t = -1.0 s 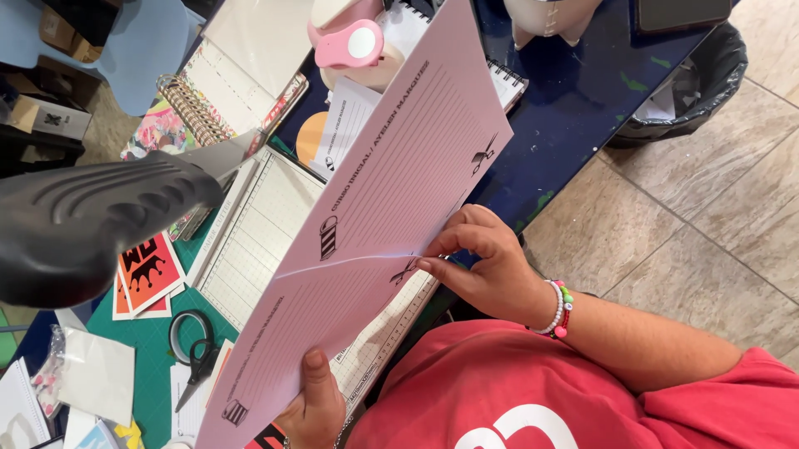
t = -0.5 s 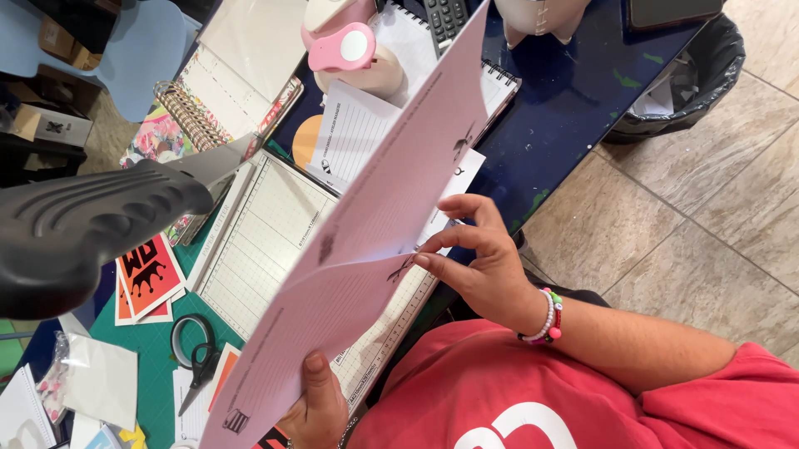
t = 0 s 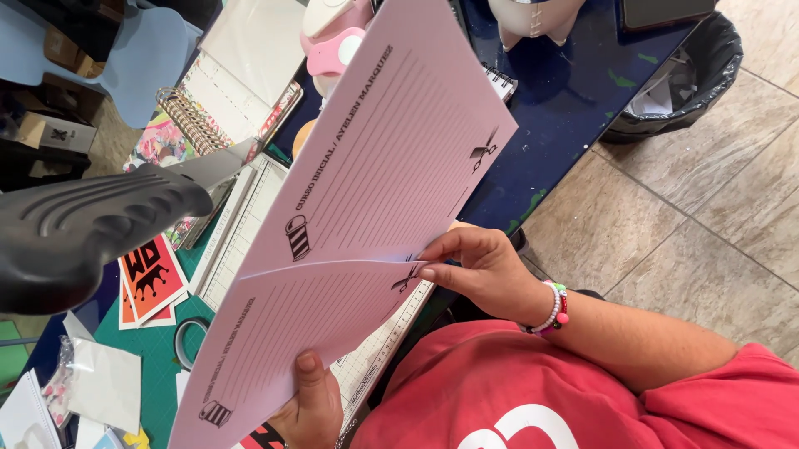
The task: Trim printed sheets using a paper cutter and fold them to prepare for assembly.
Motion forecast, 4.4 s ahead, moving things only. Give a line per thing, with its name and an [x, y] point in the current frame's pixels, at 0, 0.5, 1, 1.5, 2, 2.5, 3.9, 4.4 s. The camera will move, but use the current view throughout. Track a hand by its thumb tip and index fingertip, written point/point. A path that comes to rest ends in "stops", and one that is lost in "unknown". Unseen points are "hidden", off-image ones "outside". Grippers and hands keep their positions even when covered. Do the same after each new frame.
printed lined paper sheets: [343, 243] [352, 248] [353, 247] [355, 253] [336, 248] [347, 252] [357, 261] [365, 232]
left hand: [307, 354]/[250, 328] [308, 358]/[261, 331] [308, 358]/[268, 331] [310, 360]/[256, 342] [303, 345]/[238, 330] [304, 338]/[250, 320] [311, 339]/[272, 322] [331, 334]/[293, 300]
right hand: [424, 273]/[426, 262] [424, 268]/[433, 265] [423, 269]/[433, 262] [421, 267]/[434, 261] [443, 229]/[481, 184] [465, 188]/[470, 164] [491, 196]/[498, 182] [464, 285]/[463, 265]

